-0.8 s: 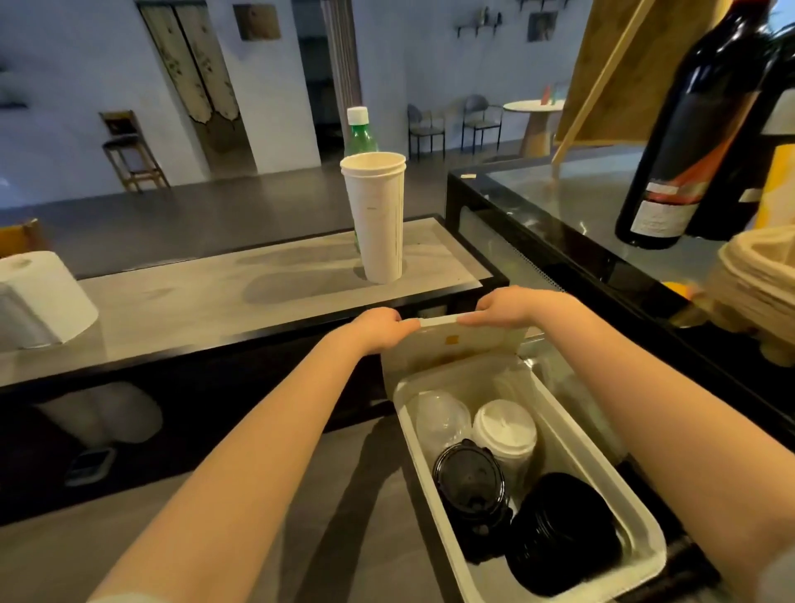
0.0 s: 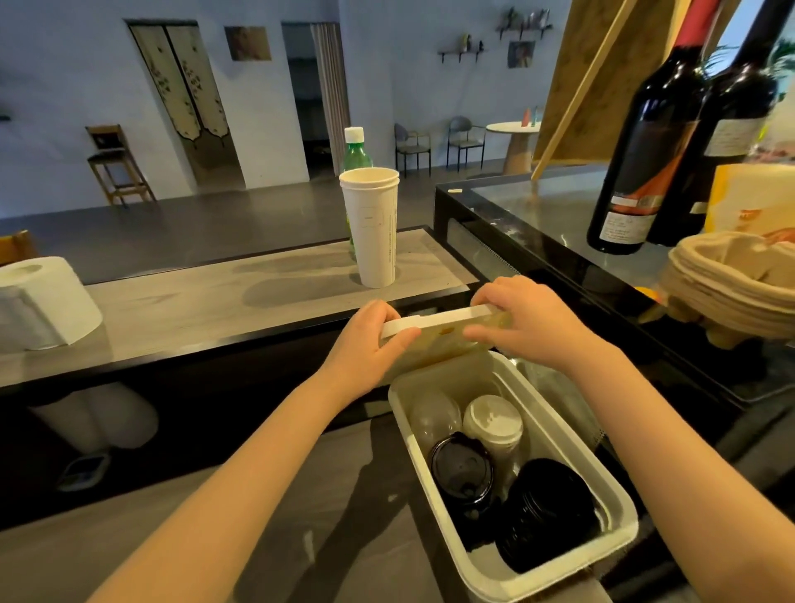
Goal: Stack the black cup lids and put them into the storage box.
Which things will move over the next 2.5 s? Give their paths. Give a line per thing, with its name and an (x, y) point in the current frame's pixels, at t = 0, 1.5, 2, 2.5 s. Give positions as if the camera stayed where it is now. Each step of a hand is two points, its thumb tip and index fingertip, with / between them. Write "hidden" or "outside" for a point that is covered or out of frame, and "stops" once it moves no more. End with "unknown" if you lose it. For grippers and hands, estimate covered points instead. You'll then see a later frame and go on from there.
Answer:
white box lid with yellow strip: (445, 338) (498, 454) (497, 460) (481, 423)
white plastic storage box: (507, 470) (507, 470) (502, 596) (492, 541)
left hand: (417, 324)/(405, 325) (451, 434)/(414, 395) (456, 471)/(416, 415) (439, 433)/(411, 391)
right hand: (460, 329)/(466, 311) (528, 434)/(546, 396) (509, 450)/(527, 416) (488, 414)/(507, 389)

